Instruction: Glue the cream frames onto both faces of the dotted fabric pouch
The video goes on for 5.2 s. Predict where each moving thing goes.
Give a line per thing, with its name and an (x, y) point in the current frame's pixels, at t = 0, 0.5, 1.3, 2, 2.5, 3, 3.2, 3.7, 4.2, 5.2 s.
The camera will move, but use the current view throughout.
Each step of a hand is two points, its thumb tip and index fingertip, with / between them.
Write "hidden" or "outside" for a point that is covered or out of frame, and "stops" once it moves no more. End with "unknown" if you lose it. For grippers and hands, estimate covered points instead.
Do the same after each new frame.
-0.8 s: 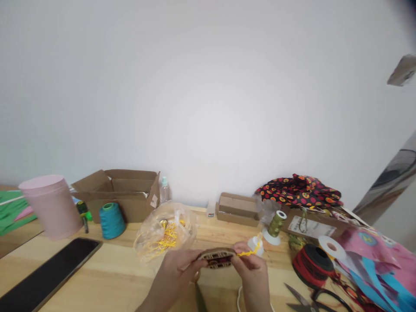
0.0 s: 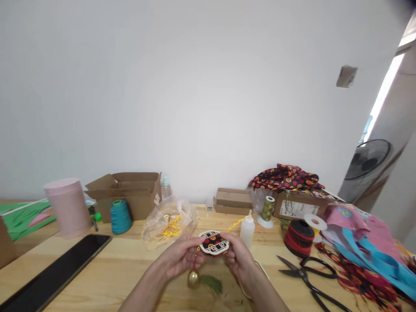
dotted fabric pouch with cream lattice frame, bell and tassel: (213, 243) (214, 240) (207, 239) (208, 195) (194, 229) (206, 232) (214, 233) (214, 236) (216, 241) (214, 249)
white glue squeeze bottle: (247, 231) (247, 231) (247, 231) (246, 229) (252, 210) stops
left hand: (207, 237)/(208, 245) (208, 237)/(209, 243) (205, 229)/(208, 227) (202, 190)/(209, 184) (193, 220)/(197, 213) (202, 225)/(204, 220) (207, 231)/(208, 225) (205, 231)/(209, 226) (212, 238)/(215, 233) (211, 247)/(216, 249)
right hand: (221, 232)/(223, 238) (223, 222)/(225, 237) (222, 224)/(218, 241) (247, 223)/(254, 213) (248, 206)/(254, 197) (220, 223)/(218, 228) (224, 224)/(219, 231) (226, 227)/(220, 232) (227, 228)/(224, 235) (218, 239)/(215, 244)

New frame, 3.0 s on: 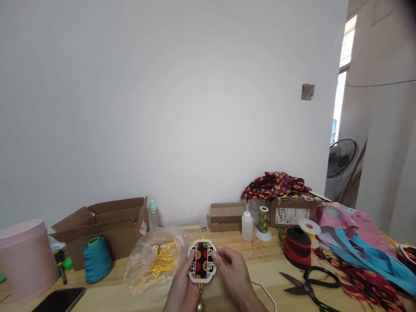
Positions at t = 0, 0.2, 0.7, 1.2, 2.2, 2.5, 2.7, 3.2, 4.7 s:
dotted fabric pouch with cream lattice frame, bell and tassel: (202, 261) (211, 260) (211, 265) (214, 270) (211, 282) (212, 281) (213, 277) (199, 267) (205, 266)
left hand: (197, 252)/(199, 246) (203, 259)/(203, 251) (200, 261)/(205, 253) (209, 268)/(212, 260) (209, 279)/(214, 280) (210, 275)/(215, 267) (210, 274)/(212, 267) (187, 254)/(190, 248) (196, 257)/(202, 255)
right hand: (216, 247)/(215, 253) (220, 248)/(216, 256) (223, 251)/(218, 257) (225, 251)/(222, 261) (215, 268)/(213, 274) (216, 267)/(213, 273) (214, 268)/(210, 269) (209, 275)/(215, 288) (215, 261)/(215, 286)

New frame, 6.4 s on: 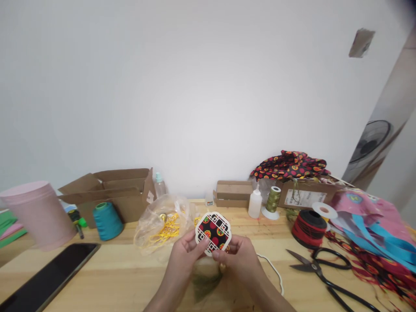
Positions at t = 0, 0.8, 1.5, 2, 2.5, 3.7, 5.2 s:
dotted fabric pouch with cream lattice frame, bell and tassel: (213, 234) (216, 243) (215, 243) (205, 242) (207, 245) (219, 245) (219, 249)
left hand: (212, 237)/(212, 227) (213, 242)/(212, 226) (201, 229)/(209, 219) (194, 228)/(205, 218) (192, 227)/(208, 222) (214, 241)/(219, 229) (211, 253)/(219, 245)
right hand: (211, 256)/(210, 243) (226, 231)/(220, 242) (215, 251)/(211, 239) (207, 272)/(211, 227) (203, 275)/(212, 224) (238, 227)/(236, 232) (221, 249)/(219, 237)

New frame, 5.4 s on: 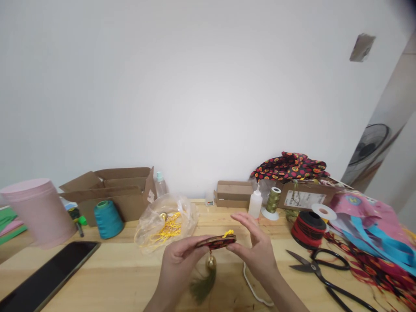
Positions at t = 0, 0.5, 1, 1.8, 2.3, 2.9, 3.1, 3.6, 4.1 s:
dotted fabric pouch with cream lattice frame, bell and tassel: (215, 242) (213, 244) (215, 245) (215, 246) (218, 252) (216, 250) (213, 246) (215, 240) (214, 241)
left hand: (209, 247)/(212, 240) (205, 244)/(207, 236) (205, 242)/(206, 238) (208, 244)/(210, 238) (212, 242)/(216, 246) (212, 240)/(209, 250) (210, 237)/(210, 239) (204, 242)/(205, 239) (204, 243)/(208, 240)
right hand: (225, 244)/(230, 220) (224, 247)/(225, 242) (225, 244)/(224, 243) (226, 242)/(222, 244) (225, 236)/(231, 250) (223, 233)/(227, 247) (221, 242)/(220, 238) (227, 243)/(223, 243) (229, 240)/(222, 244)

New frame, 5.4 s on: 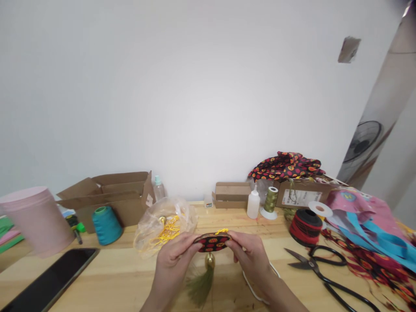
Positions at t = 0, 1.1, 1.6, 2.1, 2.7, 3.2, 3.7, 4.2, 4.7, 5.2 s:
dotted fabric pouch with cream lattice frame, bell and tassel: (213, 243) (212, 249) (212, 249) (211, 249) (208, 251) (209, 250) (210, 252) (213, 255) (211, 252) (214, 246)
left hand: (202, 243)/(206, 238) (205, 240)/(208, 234) (204, 240)/(207, 234) (210, 244)/(206, 234) (210, 245)/(211, 229) (210, 244)/(211, 227) (210, 254)/(217, 240) (213, 256)/(220, 241) (210, 255)/(219, 242) (206, 248)/(212, 239)
right hand: (226, 240)/(221, 247) (220, 240)/(215, 244) (220, 240)/(215, 241) (219, 241)/(213, 239) (218, 243)/(210, 245) (220, 244)/(212, 249) (223, 244)/(220, 247) (224, 246)/(219, 248) (221, 252)/(217, 247) (223, 249)/(221, 241)

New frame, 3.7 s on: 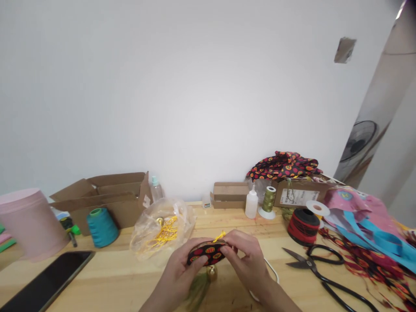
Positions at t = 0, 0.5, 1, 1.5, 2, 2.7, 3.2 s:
dotted fabric pouch with cream lattice frame, bell and tassel: (207, 253) (211, 256) (209, 253) (212, 247) (206, 247) (217, 241) (212, 238)
left hand: (208, 255)/(214, 241) (210, 258)/(217, 241) (208, 256)/(217, 243) (204, 249)/(210, 241) (198, 247)/(201, 234) (216, 260)/(213, 233) (206, 244)/(205, 225)
right hand: (221, 245)/(217, 248) (222, 247)/(216, 249) (218, 253)/(215, 249) (220, 251)/(218, 242) (216, 257)/(214, 244) (223, 237)/(222, 225) (223, 235)/(226, 223)

